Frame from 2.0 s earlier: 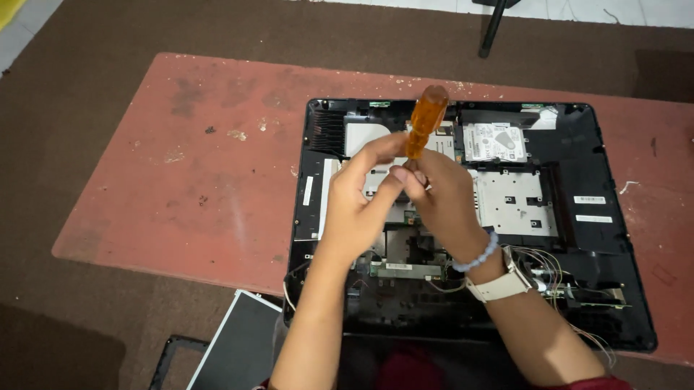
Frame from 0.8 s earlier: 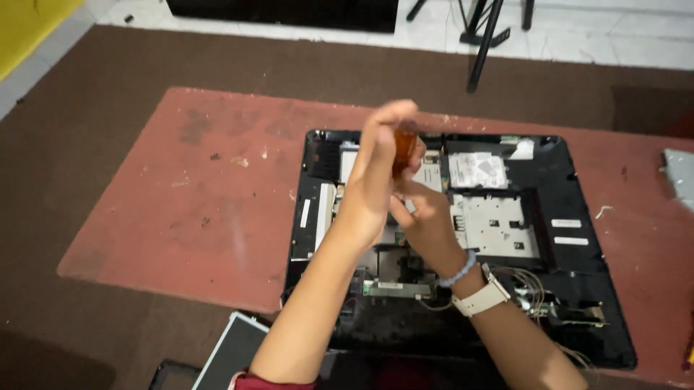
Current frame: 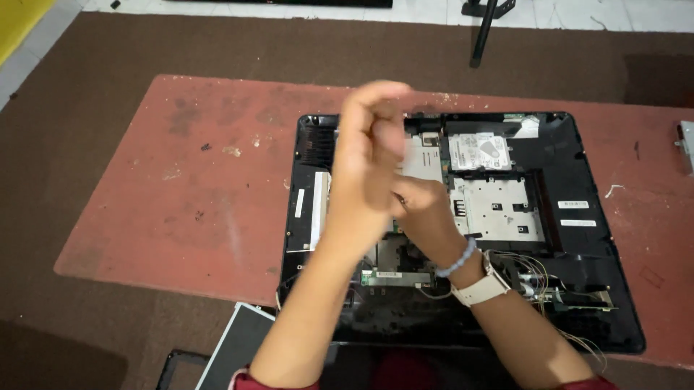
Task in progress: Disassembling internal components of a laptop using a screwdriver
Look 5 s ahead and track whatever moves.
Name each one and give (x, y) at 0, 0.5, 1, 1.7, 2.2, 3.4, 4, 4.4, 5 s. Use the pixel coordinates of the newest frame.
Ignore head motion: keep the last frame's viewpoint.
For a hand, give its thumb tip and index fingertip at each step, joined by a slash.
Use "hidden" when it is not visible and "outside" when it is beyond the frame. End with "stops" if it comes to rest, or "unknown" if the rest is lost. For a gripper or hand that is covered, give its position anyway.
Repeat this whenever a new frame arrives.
amber-handled screwdriver: (393, 163) (381, 154) (389, 145) (389, 151) (390, 164) (286, 82) (356, 122) (349, 187) (373, 123)
open black computer chassis: (450, 227) (450, 227) (450, 227) (450, 227) (450, 227) (449, 231) (441, 187) stops
left hand: (391, 122)/(404, 117) (404, 77)/(394, 95) (380, 80)/(400, 94) (377, 110)/(409, 104) (370, 126)/(405, 124) (269, 74)/(286, 65) (355, 139)/(356, 115) (346, 154)/(350, 209) (379, 121)/(384, 125)
right hand: (386, 193)/(402, 213) (378, 192)/(375, 197) (381, 195)/(388, 196) (373, 190)/(395, 207) (373, 197)/(391, 209) (381, 238)/(390, 176) (379, 246)/(395, 170) stops

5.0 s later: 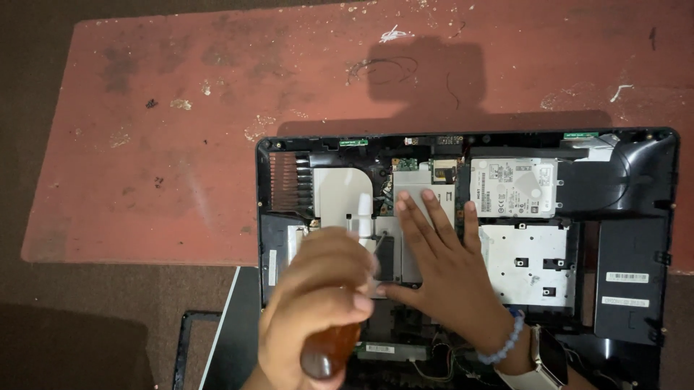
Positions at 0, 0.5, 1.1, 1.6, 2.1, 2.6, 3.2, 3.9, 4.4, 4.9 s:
amber-handled screwdriver: (338, 325) (335, 341) (346, 335) (338, 347) (336, 345) (345, 335) (353, 290) (368, 267) (354, 279) (362, 280)
left hand: (347, 347)/(362, 303) (314, 360)/(370, 324) outside/(309, 312) outside/(316, 321) outside/(322, 325) (333, 382)/(323, 334) (391, 314)/(328, 314) (360, 369)/(345, 352) (263, 340)/(328, 383) (326, 360)/(349, 355)
right hand: (375, 295)/(400, 205) (375, 294)/(399, 206) (379, 293)/(391, 211) stops

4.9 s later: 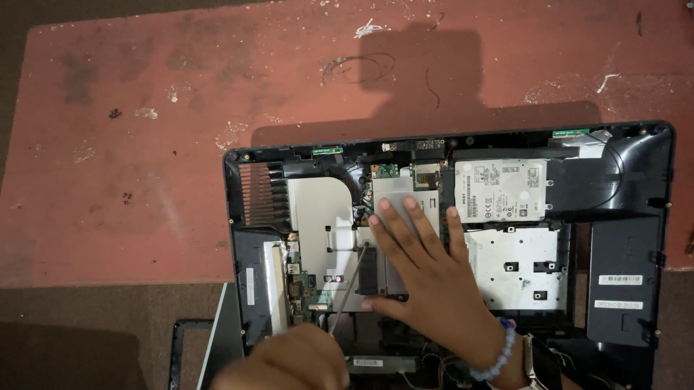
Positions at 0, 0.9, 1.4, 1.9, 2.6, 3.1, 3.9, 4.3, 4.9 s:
amber-handled screwdriver: (336, 314) (327, 313) (337, 327) (335, 316) outside outside outside (312, 344) (421, 340)
left hand: outside outside (327, 255)/(325, 269) outside outside outside/(377, 332) outside (237, 338)/(341, 337) (371, 326)/(436, 315)

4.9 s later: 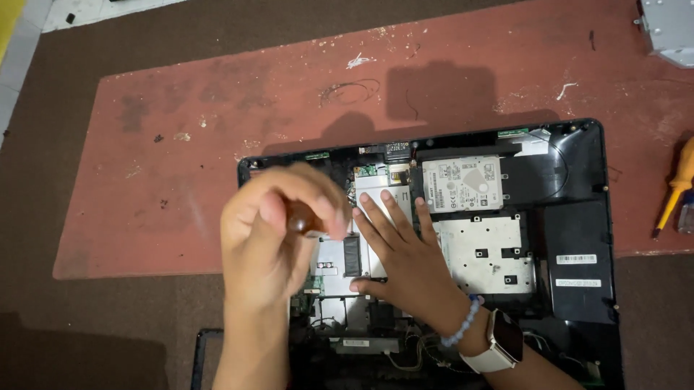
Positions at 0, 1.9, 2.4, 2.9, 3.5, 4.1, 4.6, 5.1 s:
amber-handled screwdriver: (307, 222) (266, 285) (309, 335) (311, 310) (314, 313) (311, 314) (319, 300) (346, 328)
left hand: (271, 204)/(322, 213) (231, 325)/(263, 304) outside (272, 378)/outside (297, 345)/outside (327, 364)/(303, 370) (287, 359)/(286, 332) outside

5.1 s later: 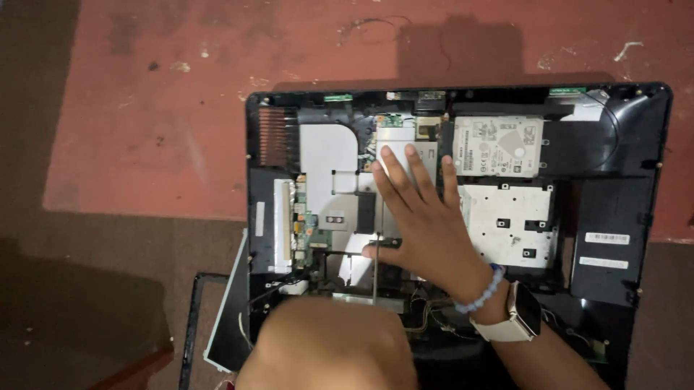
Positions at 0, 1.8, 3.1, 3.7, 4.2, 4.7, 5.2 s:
amber-handled screwdriver: (375, 290) (305, 326) (289, 280) (294, 280) (217, 311) (252, 285) (421, 370)
left hand: outside outside (194, 339)/(240, 322) (264, 339)/(270, 337) (195, 380)/(202, 344) (225, 336)/(244, 334) outside
right hand: (360, 258)/(372, 169) (365, 257)/(374, 169) (367, 257)/(379, 168) (368, 257)/(377, 169) (368, 254)/(376, 167) (365, 254)/(373, 167) (391, 253)/(404, 207)

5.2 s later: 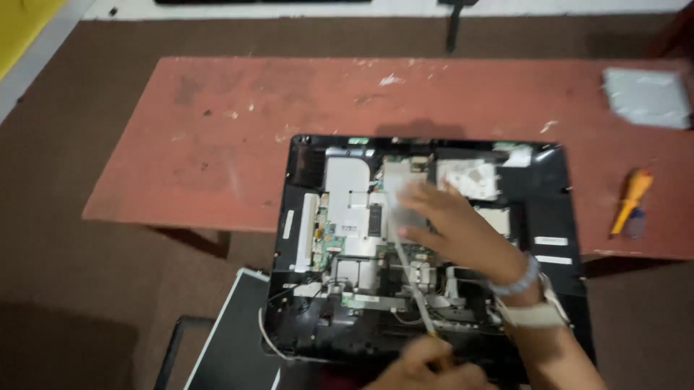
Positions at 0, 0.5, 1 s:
amber-handled screwdriver: (426, 320) (551, 341) (640, 155)
left hand: (464, 382)/(484, 380) outside (319, 355)/(299, 338)
right hand: (400, 233)/(408, 203) (540, 345)/(523, 337) (629, 164)/(636, 158)

